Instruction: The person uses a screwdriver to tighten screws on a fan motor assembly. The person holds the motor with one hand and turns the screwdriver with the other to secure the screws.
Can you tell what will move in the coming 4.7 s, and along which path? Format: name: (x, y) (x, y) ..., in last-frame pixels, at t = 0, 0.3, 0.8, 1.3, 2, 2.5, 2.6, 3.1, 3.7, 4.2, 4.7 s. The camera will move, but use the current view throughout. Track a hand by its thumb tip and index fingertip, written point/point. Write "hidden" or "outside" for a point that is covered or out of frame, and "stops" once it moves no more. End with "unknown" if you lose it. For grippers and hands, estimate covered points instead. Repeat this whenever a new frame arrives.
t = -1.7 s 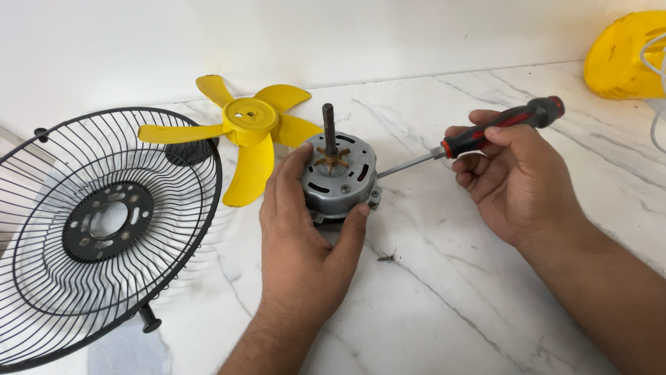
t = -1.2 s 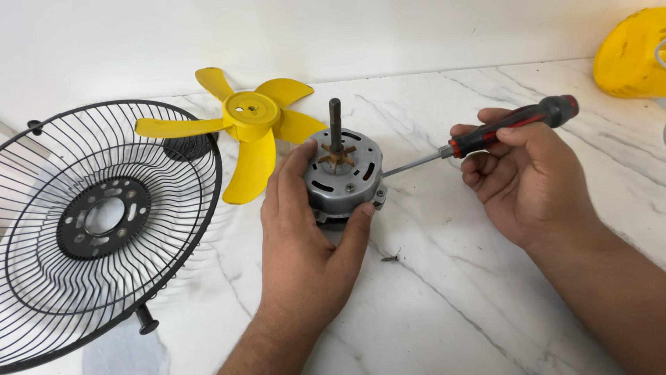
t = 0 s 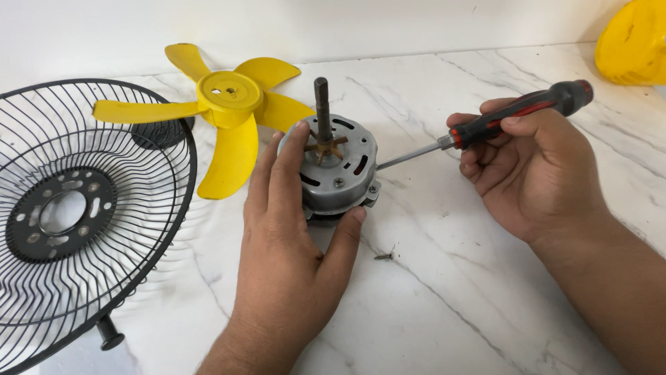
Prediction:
right hand: (516, 119)/(493, 109) (512, 119)/(491, 108) (511, 112)/(489, 106) (515, 121)/(487, 101) (513, 107)/(496, 98) (497, 105)/(496, 105) (502, 110)/(492, 100) (491, 108)/(491, 98) (492, 120)/(498, 100) (502, 116)/(502, 99) (499, 112)/(505, 107)

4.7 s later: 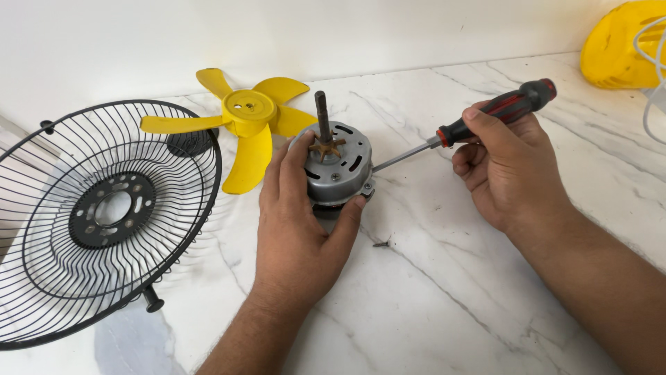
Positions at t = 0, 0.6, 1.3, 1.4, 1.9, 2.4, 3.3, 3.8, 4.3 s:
red and black screwdriver: (465, 128) (464, 128) (466, 126) (469, 129) (464, 127) (464, 127) (469, 135) (487, 137) (464, 142)
left hand: (356, 206)/(303, 135) (357, 203)/(301, 135) (358, 206)/(302, 135) (358, 206)/(303, 135) (357, 208)/(300, 137) (356, 216)/(298, 141) (359, 222)/(300, 140) (362, 224)/(290, 145) (366, 208)/(298, 143)
right hand: (473, 112)/(479, 108) (482, 118)/(482, 109) (482, 118)/(482, 105) (473, 111)/(479, 107) (476, 112)/(481, 106) (478, 115)/(480, 107) (495, 131)/(491, 111) (518, 136)/(509, 118) (486, 138)/(485, 126)

